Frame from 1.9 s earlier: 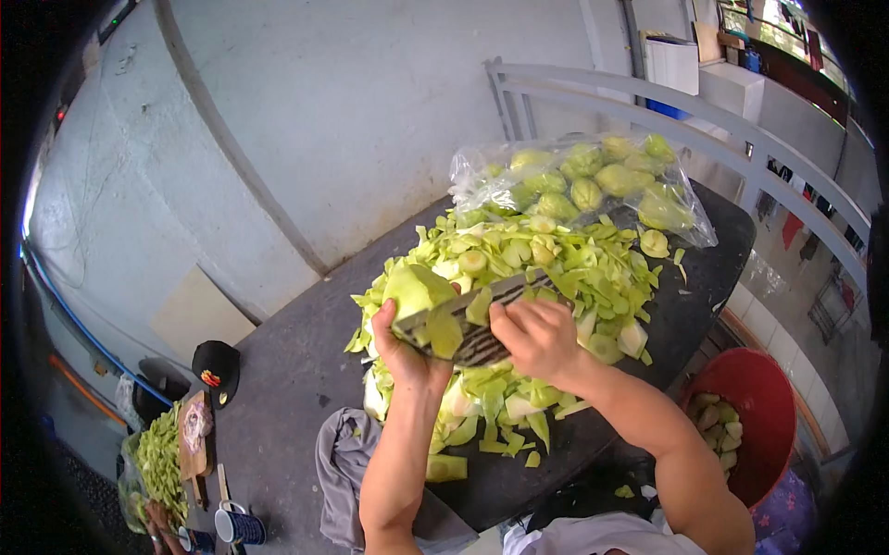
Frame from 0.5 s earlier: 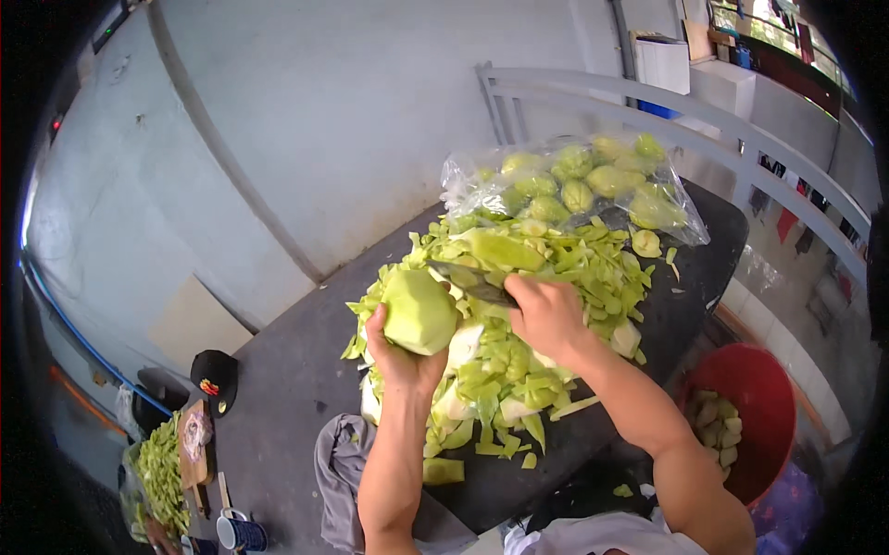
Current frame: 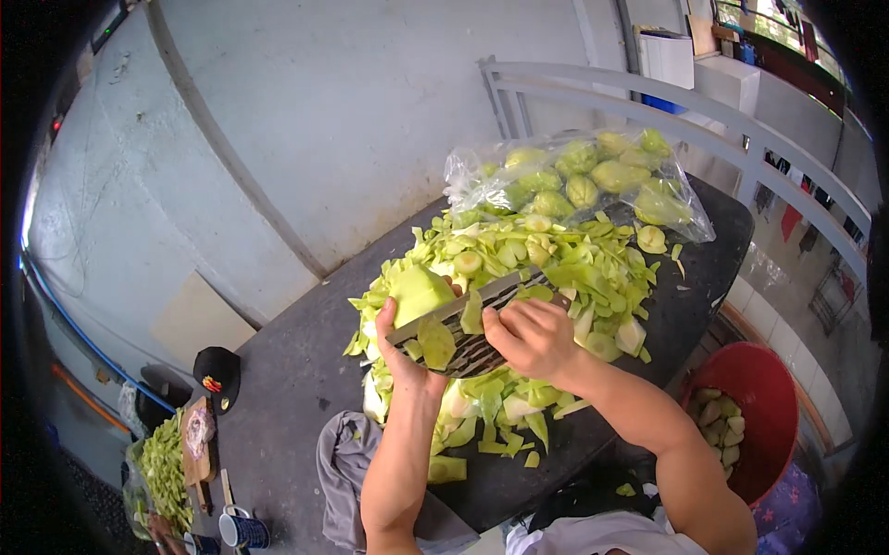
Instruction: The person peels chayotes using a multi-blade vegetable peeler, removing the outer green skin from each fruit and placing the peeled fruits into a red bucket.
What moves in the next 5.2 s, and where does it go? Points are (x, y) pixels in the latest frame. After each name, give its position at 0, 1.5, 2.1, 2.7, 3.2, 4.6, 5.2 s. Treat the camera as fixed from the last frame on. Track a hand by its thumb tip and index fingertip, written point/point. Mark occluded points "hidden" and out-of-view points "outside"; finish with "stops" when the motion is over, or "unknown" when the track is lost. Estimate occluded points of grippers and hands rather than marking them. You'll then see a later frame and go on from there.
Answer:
cleaver with black-striped blade: (461, 333) (471, 298) (472, 311) (481, 277) (456, 345) (461, 328) (467, 321)
peeled pale green chayote: (421, 298) (423, 307) (425, 307) (439, 318) (417, 308) (413, 302) (410, 303)
left hand: (385, 299)/(427, 276) (391, 297)/(421, 276) (398, 303)/(426, 281) (409, 307)/(441, 284) (382, 307)/(419, 280) (382, 300)/(418, 280) (385, 307)/(415, 280)
right hand: (501, 324)/(488, 311) (515, 304)/(510, 302) (514, 310)/(513, 310) (521, 297)/(517, 291) (498, 334)/(486, 321) (500, 322)/(495, 313) (508, 318)/(498, 306)

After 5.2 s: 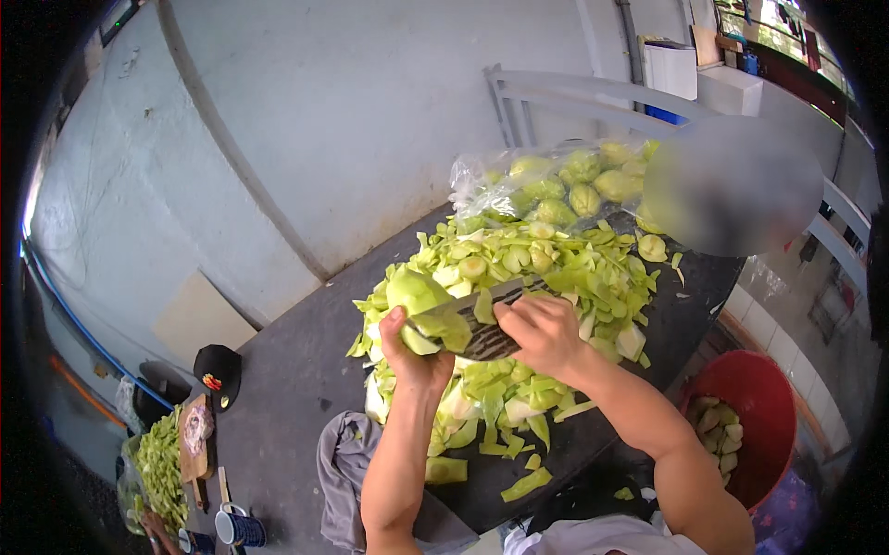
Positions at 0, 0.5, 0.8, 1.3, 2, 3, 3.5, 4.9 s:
cleaver with black-striped blade: (472, 323) (485, 288) (470, 327) (465, 341) (474, 322) (479, 293) (478, 319) (459, 306)
peeled pale green chayote: (418, 304) (442, 318) (419, 306) (429, 305) (429, 314) (330, 354) (331, 360) (341, 357)
left hand: (392, 308)/(421, 282) (408, 315)/(447, 288) (372, 299)/(420, 282) (388, 302)/(430, 282) (381, 313)/(429, 282) (335, 334)/(321, 335) (392, 336)/(370, 290) (350, 358)/(325, 338)
right hand: (512, 321)/(503, 310) (522, 306)/(518, 303) (505, 331)/(498, 317) (501, 333)/(492, 322) (511, 324)/(508, 318) (513, 314)/(512, 292) (503, 341)/(510, 314) (487, 337)/(494, 329)

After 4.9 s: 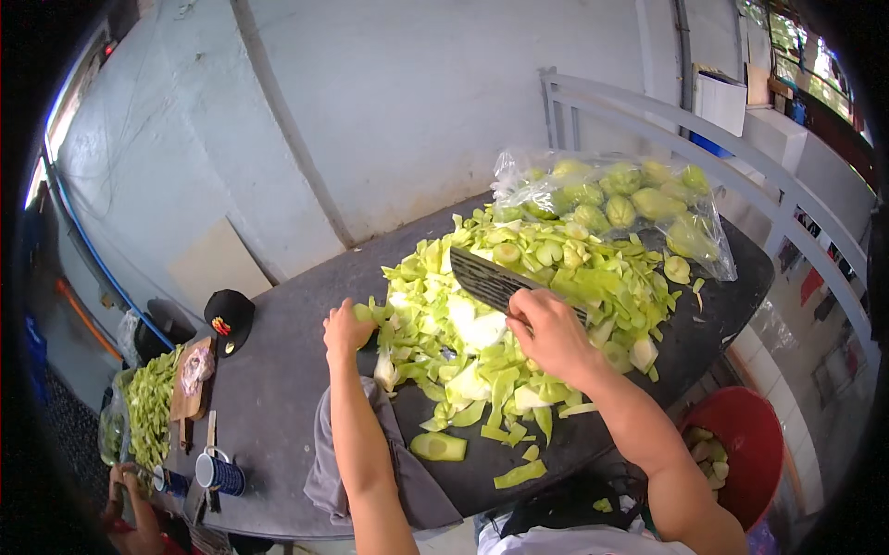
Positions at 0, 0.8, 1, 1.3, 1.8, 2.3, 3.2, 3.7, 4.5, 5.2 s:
cleaver with black-striped blade: (493, 284) (446, 261) (459, 278) (444, 285) (441, 287) (439, 291) (430, 303) (433, 299) (442, 293) (475, 297)
peeled pale green chayote: (361, 319) (388, 263) (406, 271) (392, 263) (399, 272) (401, 276) (395, 282) (397, 283) (411, 286) (425, 299)
left hand: (370, 321)/(348, 298) (357, 262)/(386, 244) (368, 261)/(400, 247) (367, 264)/(386, 245) (362, 258)/(386, 248) (366, 257)/(391, 248) (361, 251)/(382, 243) (364, 250)/(382, 245) (375, 255)/(394, 251) (418, 290)/(424, 266)
right hand: (514, 320)/(523, 312) (465, 277)/(474, 270) (469, 294)/(478, 285) (466, 308)/(472, 300) (462, 319)/(464, 305) (463, 322)/(463, 307) (455, 334)/(463, 329) (458, 330)/(470, 331) (464, 322)/(477, 320) (489, 310)/(492, 302)

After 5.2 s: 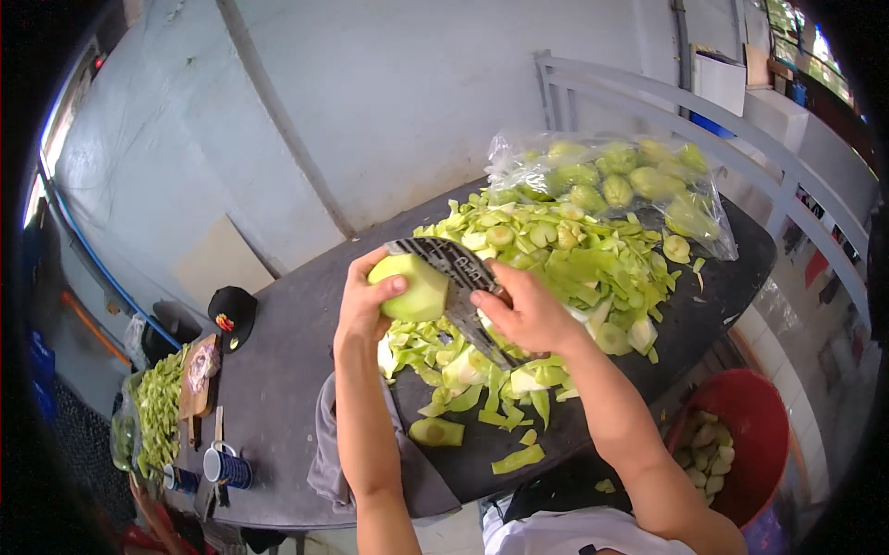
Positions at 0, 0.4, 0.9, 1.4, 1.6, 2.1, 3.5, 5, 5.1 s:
peeled pale green chayote: (411, 287) (417, 288) (408, 279) (425, 295) (417, 294) (440, 296) (454, 291) (443, 287) (448, 283)
left hand: (402, 278)/(410, 254) (414, 271)/(417, 252) (412, 259)/(407, 239) (424, 282)/(426, 270) (411, 275)/(418, 262) (436, 276)/(442, 258) (434, 259)/(448, 263) (400, 252)/(440, 252) (399, 253)/(438, 253)
right hand: (475, 295)/(479, 287) (477, 296)/(477, 288) (466, 300)/(467, 293) (477, 303)/(479, 301) (462, 305)/(458, 297) (462, 327)/(468, 291) (453, 340)/(478, 277) (446, 336)/(463, 284) (446, 326)/(460, 285)

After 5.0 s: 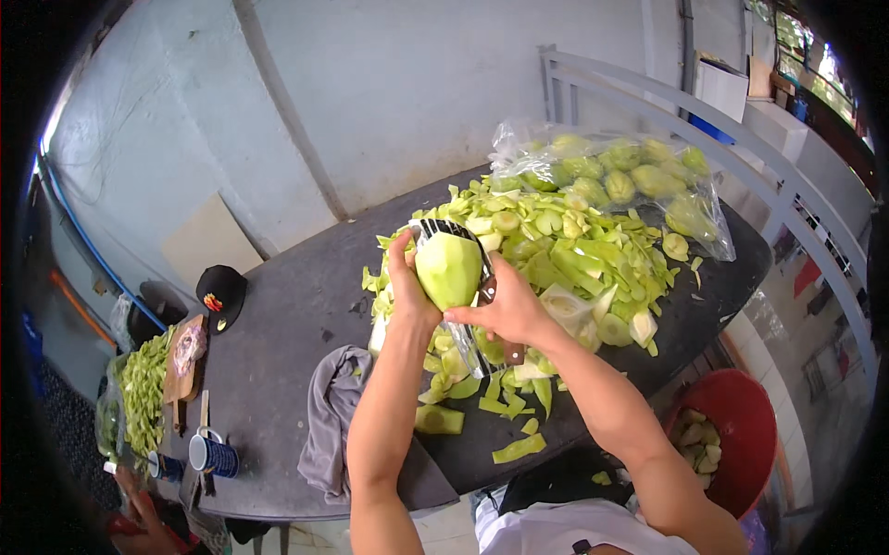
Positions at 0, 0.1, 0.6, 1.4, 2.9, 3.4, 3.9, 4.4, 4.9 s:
cleaver with black-striped blade: (472, 269) (478, 274) (470, 304) (464, 307) (470, 276) (474, 268) (477, 266) (480, 261) (488, 247)
peeled pale green chayote: (449, 269) (452, 266) (450, 263) (397, 262) (395, 239) (402, 242) (405, 245) (421, 252) (455, 267)
peeled chayote half: hidden hidden hidden (445, 272) (443, 317) stops
left hand: (406, 231)/(446, 234) (404, 232)/(443, 236) (423, 235)/(462, 239) (372, 244)/(380, 241) (365, 229)/(389, 209) (370, 226)/(396, 199) (373, 229)/(400, 199) (395, 239)/(416, 205) (434, 244)/(459, 219)
right hand: (450, 320)/(468, 267) (452, 309)/(465, 268) (462, 294)/(466, 282) (455, 301)/(462, 284) (480, 277)/(485, 280) (489, 275)/(490, 275) (491, 272)/(493, 270) (490, 268)/(492, 268) (500, 255)/(500, 255)

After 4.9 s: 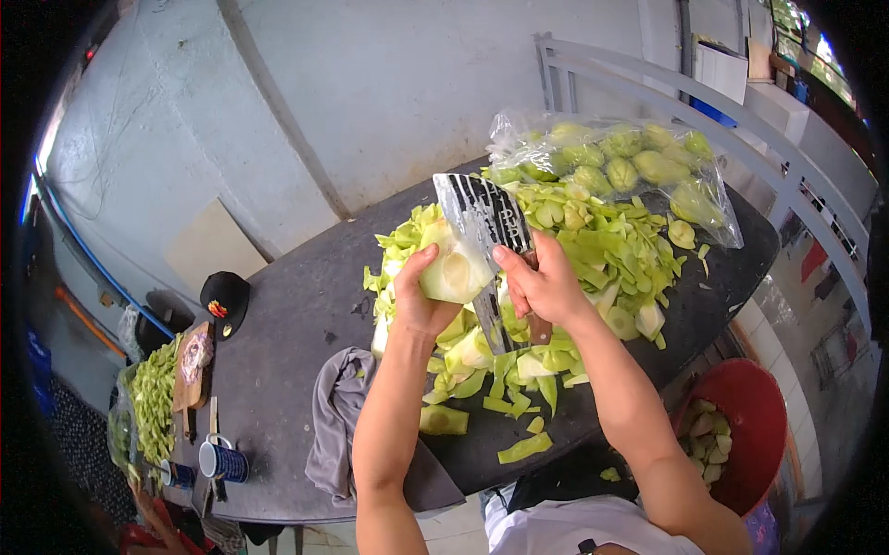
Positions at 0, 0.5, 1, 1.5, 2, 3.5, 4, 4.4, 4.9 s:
cleaver with black-striped blade: (486, 243) (512, 212) (414, 304) (417, 297) (415, 299) (418, 283) (409, 274) (412, 266) (453, 244)
peeled pale green chayote: (453, 265) (408, 242) (376, 249) (382, 248) (368, 247) (409, 246) (416, 249) (424, 246) (431, 258)
left hand: (429, 243)/(456, 215) (366, 231)/(408, 208) (323, 256)/(343, 221) (333, 254)/(346, 222) (318, 251)/(336, 220) (361, 238)/(385, 212) (374, 238)/(393, 218) (380, 235)/(403, 216) (413, 233)/(426, 208)
right hand: (498, 251)/(499, 251) (513, 235)/(517, 242) (456, 327)/(451, 318) (458, 326)/(458, 315) (455, 331)/(456, 319) (457, 321)/(458, 305) (451, 315)/(451, 294) (453, 311)/(453, 287) (475, 271)/(477, 254)

